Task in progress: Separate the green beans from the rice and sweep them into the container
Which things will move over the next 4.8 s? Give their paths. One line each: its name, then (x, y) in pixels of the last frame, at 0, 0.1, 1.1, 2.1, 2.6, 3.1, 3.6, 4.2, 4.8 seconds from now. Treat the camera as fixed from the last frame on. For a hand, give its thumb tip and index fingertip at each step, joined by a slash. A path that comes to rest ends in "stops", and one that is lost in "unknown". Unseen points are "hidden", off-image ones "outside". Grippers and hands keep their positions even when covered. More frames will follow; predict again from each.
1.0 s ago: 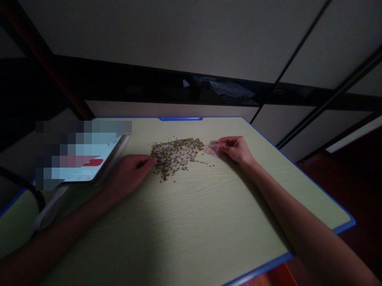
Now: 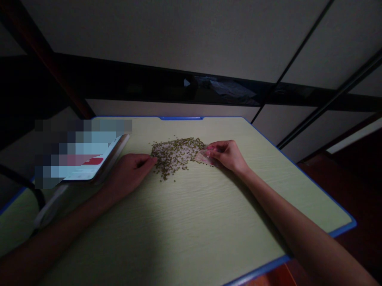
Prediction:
clear pink plastic protractor: (205, 157) (204, 157) (202, 156) (200, 159) (201, 162) (202, 165) (201, 165) (197, 168) (183, 180)
small bunch of green mung beans: (205, 164) (205, 164) (203, 164) (201, 167) (201, 169) (201, 172) (200, 173) (197, 177) (188, 189)
right hand: (203, 152)/(205, 152) (202, 152)/(205, 152) (198, 152)/(200, 151) (195, 155)/(196, 154) (195, 160)/(196, 158) (198, 162)/(196, 159) (195, 162)/(195, 160) (189, 165)/(189, 163) (178, 176)/(177, 175)

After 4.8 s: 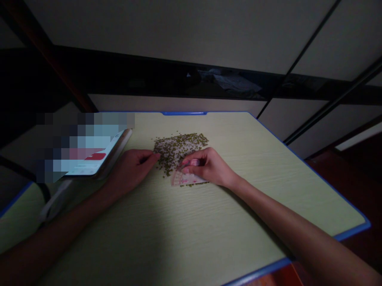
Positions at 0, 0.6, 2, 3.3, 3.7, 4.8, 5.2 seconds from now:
clear pink plastic protractor: (186, 176) (175, 198) (215, 193) (180, 252) (174, 265) outside outside
small bunch of green mung beans: (191, 185) (188, 206) (198, 201) (181, 274) outside outside hidden
right hand: (181, 172)/(180, 170) (168, 195)/(169, 193) (211, 179)/(215, 181) (169, 243)/(175, 232) (163, 259)/(165, 248) outside/(148, 276) outside/(148, 285)

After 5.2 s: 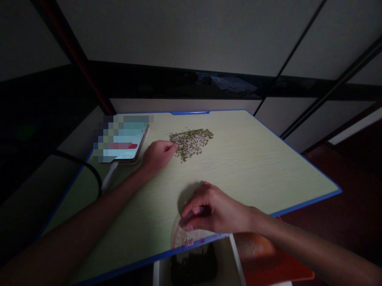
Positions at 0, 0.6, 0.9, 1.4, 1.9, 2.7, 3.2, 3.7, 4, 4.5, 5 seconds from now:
clear pink plastic protractor: (189, 234) (199, 206) (216, 145) (221, 128) (222, 129) (220, 130) (218, 130) stops
right hand: (184, 233)/(182, 227) (193, 202)/(191, 199) (220, 139)/(218, 140) (228, 126)/(228, 122) (225, 129)/(225, 127) (223, 129)/(221, 127) (221, 130)/(218, 127) stops

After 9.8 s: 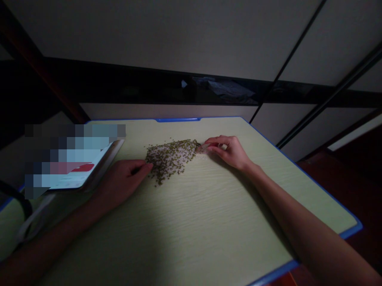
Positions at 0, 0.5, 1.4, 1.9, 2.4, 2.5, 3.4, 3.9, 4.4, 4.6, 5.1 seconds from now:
clear pink plastic protractor: (203, 148) (204, 150) (202, 150) (201, 151) (201, 152) (201, 152) (198, 155) (197, 155) (195, 153) (196, 154) (196, 158)
right hand: (208, 148)/(203, 145) (209, 150)/(202, 148) (206, 151)/(199, 148) (206, 150)/(199, 148) (206, 152)/(199, 150) (206, 153)/(200, 151) (203, 155)/(196, 153) (202, 154)/(194, 154) (200, 154)/(192, 153) (200, 155)/(193, 155) (202, 157)/(194, 157)

